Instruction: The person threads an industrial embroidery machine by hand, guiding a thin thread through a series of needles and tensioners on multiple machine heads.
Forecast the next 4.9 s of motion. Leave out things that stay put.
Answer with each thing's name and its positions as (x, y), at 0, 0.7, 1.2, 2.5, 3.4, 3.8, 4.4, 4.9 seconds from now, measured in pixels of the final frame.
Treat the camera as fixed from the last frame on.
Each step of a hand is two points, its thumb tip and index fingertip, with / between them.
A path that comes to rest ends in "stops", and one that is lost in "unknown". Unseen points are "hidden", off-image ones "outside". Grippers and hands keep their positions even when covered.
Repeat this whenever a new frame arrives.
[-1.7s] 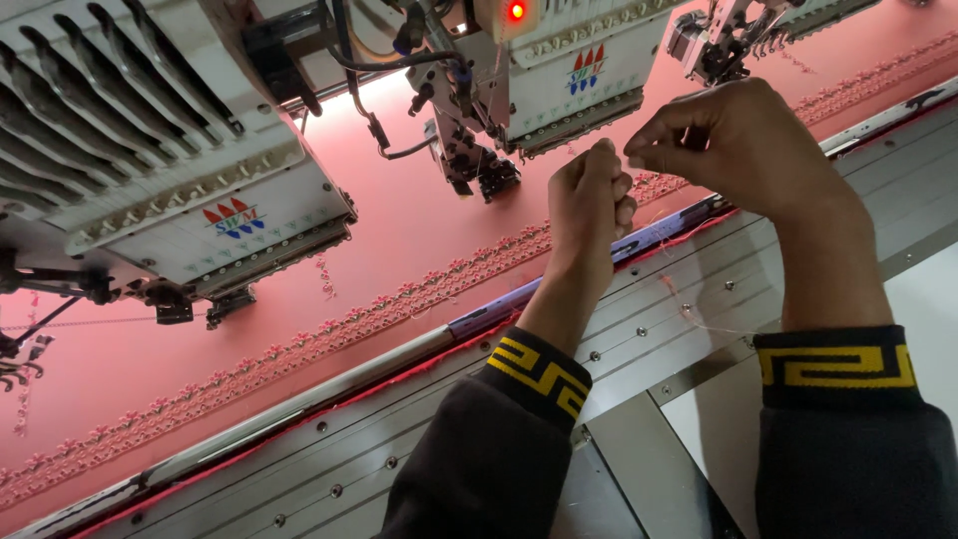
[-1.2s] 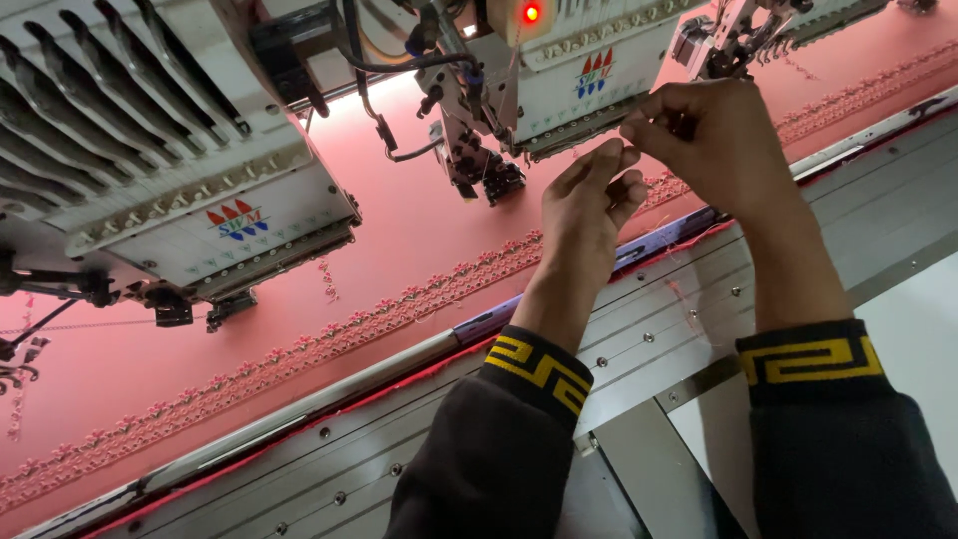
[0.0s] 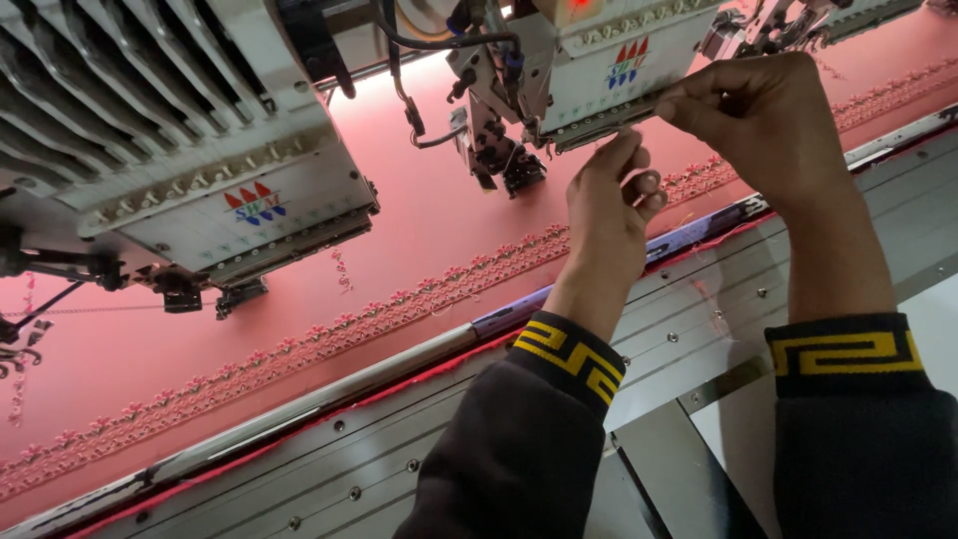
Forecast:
left hand: (629, 135)/(631, 141) (630, 144)/(625, 151) (628, 135)/(627, 134) (625, 129)/(626, 136) (621, 132)/(627, 134) (622, 133)/(625, 139) (637, 126)/(656, 126) (640, 139)/(639, 143)
right hand: (661, 103)/(663, 105) (661, 91)/(664, 102) (652, 87)/(649, 93) (646, 92)/(641, 96) (661, 89)/(658, 90) (648, 94)/(642, 97) (666, 102)/(663, 99) (661, 107)/(664, 111)

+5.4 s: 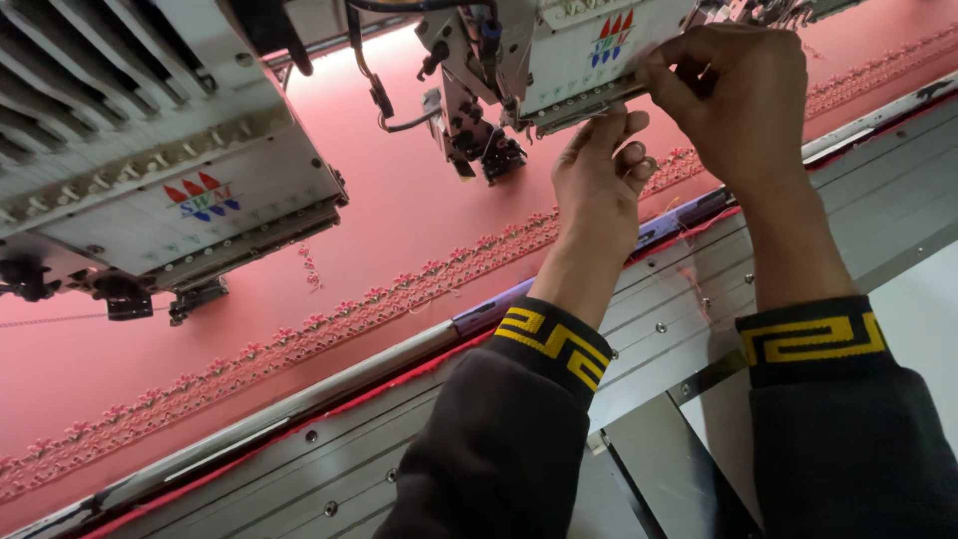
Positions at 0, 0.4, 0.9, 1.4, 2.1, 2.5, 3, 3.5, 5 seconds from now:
thin embroidery thread: (632, 90) (628, 95) (637, 82) (634, 99) (618, 106) (621, 106) (613, 139) (624, 160) (609, 147)
left hand: (620, 113)/(621, 117) (618, 113)/(626, 125) (640, 101)/(644, 108) (642, 117)/(655, 118) (611, 121)/(621, 120) (608, 120)/(616, 124) (620, 141)/(638, 159) (627, 166)/(600, 170) (595, 134)/(603, 159)
right hand: (646, 63)/(645, 75) (644, 67)/(649, 84) (651, 66)/(654, 82) (643, 79)/(647, 86) (631, 86)/(635, 85) (633, 87)/(636, 86) (641, 129)/(610, 133) (631, 167)/(628, 158) (614, 144)/(622, 155)

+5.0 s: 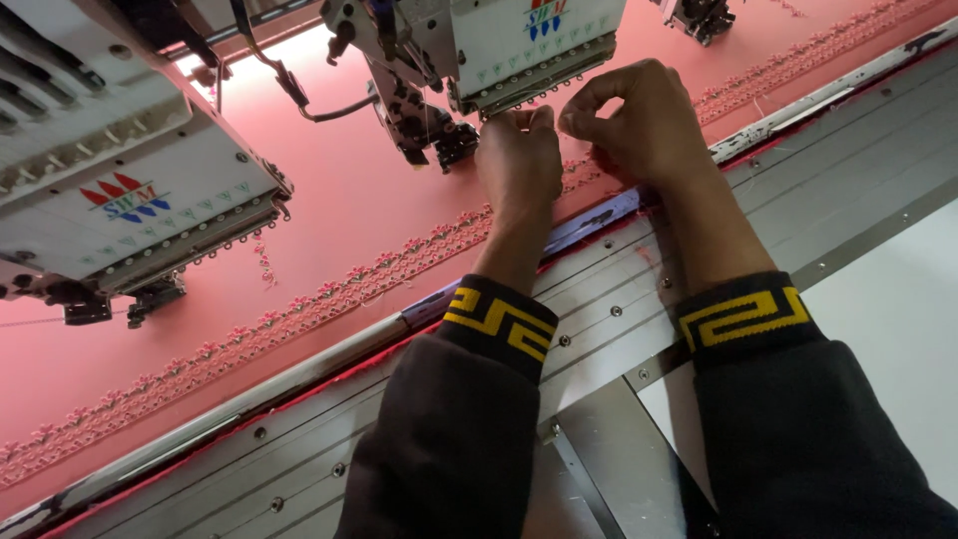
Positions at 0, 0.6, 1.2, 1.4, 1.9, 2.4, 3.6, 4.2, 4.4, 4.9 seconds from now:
thin embroidery thread: (557, 121) (561, 124) (557, 126) (554, 119) (552, 104) (554, 106) (556, 95) (565, 91) (575, 103) (568, 127)
left hand: (542, 109)/(554, 135) (537, 111)/(552, 145) (521, 109)/(539, 143) (526, 111)/(539, 142) (529, 108)/(545, 137) (532, 109)/(548, 142) (552, 113)/(548, 107) (543, 103)/(551, 118) (556, 135)/(548, 144) (547, 165)/(549, 188)
right hand: (562, 118)/(571, 129) (564, 130)/(569, 138) (568, 124)/(580, 138) (574, 112)/(581, 129) (560, 99)/(566, 116) (564, 101)/(567, 108) (558, 97)/(559, 102) (588, 104)/(565, 105) (601, 93)/(570, 94) (585, 133)/(573, 142)

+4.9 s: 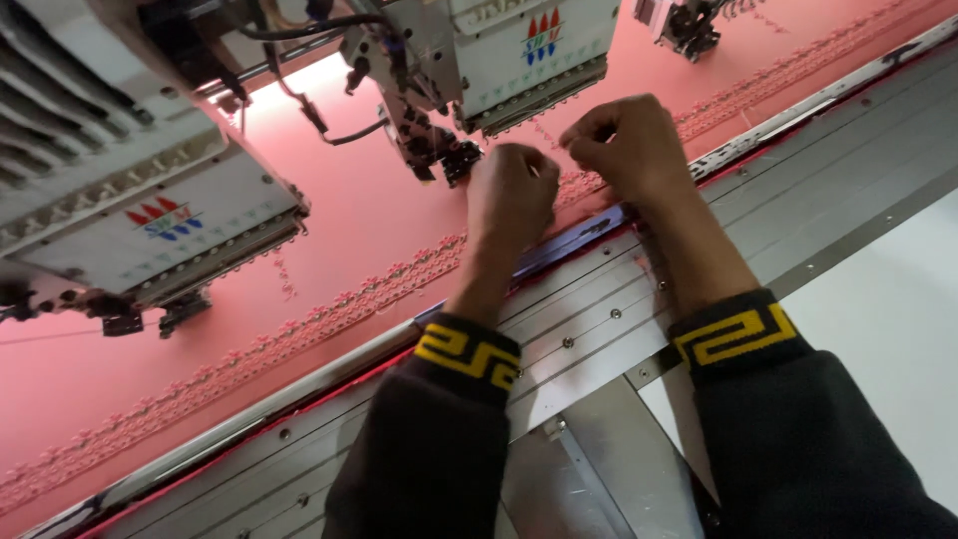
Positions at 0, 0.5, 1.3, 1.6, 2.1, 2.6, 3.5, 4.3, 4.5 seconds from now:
thin embroidery thread: (560, 148) (586, 138) (572, 112) (571, 116) (599, 165) (620, 218) hidden hidden hidden
left hand: (542, 183)/(544, 205) (557, 163)/(583, 153) (598, 194)/(590, 209) (591, 199)/(583, 209) (592, 197)/(612, 206) (644, 273)/(640, 271) outside unknown
right hand: (576, 153)/(566, 161) (600, 140)/(584, 149) (571, 88)/(559, 101) (571, 99)/(559, 96) (566, 104)/(547, 94) (639, 195)/(611, 171) outside unknown

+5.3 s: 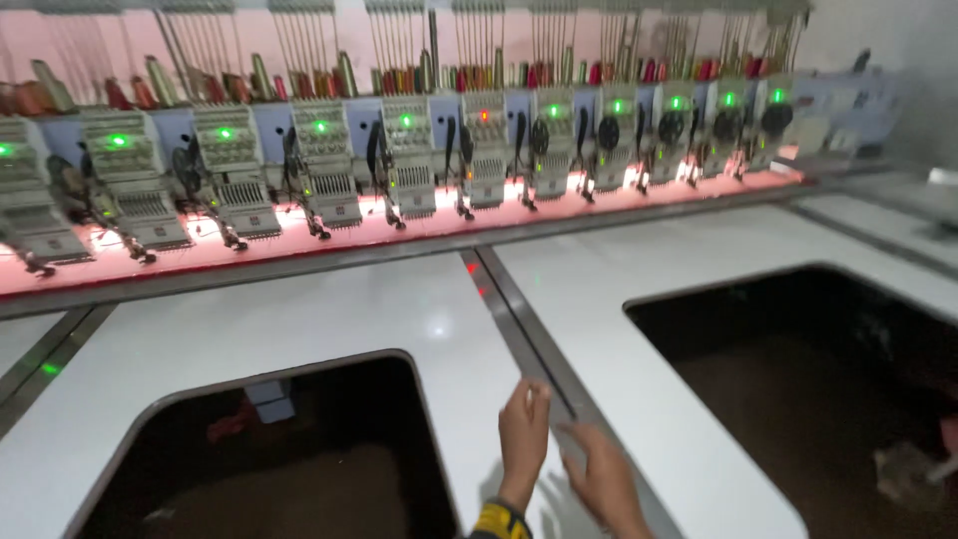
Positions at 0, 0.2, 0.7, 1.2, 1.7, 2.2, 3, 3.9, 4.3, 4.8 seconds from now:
left hand: (544, 385)/(546, 391) (612, 485)/(619, 480) outside outside outside outside outside/(593, 521) (357, 359)/(343, 321) (351, 276)/(348, 253) (376, 238)/(375, 222)
right hand: (566, 450)/(558, 418) outside/(624, 497) outside outside outside outside outside/(615, 512) (393, 352)/(377, 323) (384, 273)/(382, 255) (394, 234)/(396, 225)

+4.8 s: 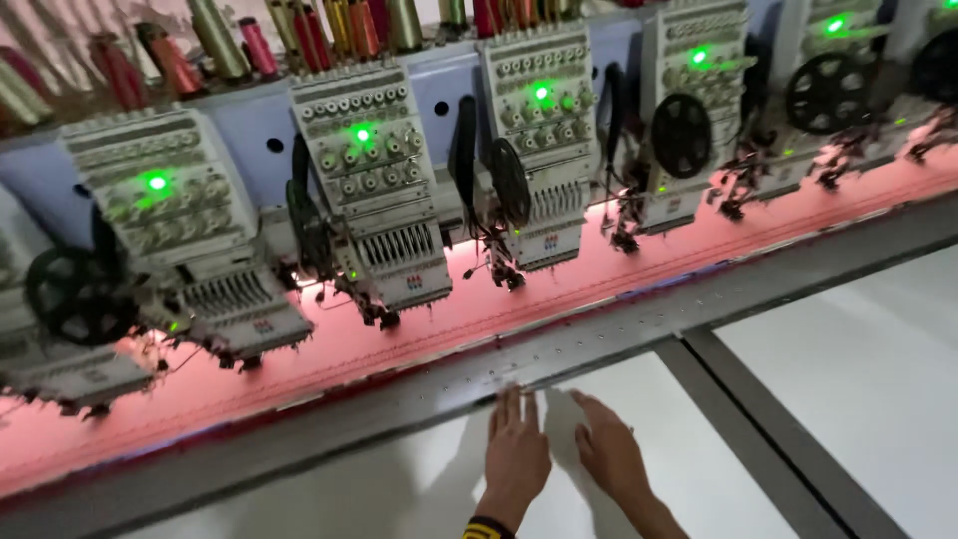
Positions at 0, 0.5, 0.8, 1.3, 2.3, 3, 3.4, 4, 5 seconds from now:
left hand: (536, 440)/(526, 392) (531, 313)/(529, 295) (532, 302)/(534, 296) (540, 291)/(541, 294) (538, 273)/(540, 277) (552, 294)/(555, 298) (541, 281)/(545, 284) (553, 299)/(559, 295) (552, 306)/(552, 307)
right hand: (578, 429)/(572, 394) (546, 292)/(549, 287) (542, 275)/(548, 275) (545, 273)/(549, 280) (559, 276)/(559, 282) (551, 284)/(547, 287) (556, 293)/(555, 299) (548, 275)/(540, 278) (543, 271)/(541, 270)

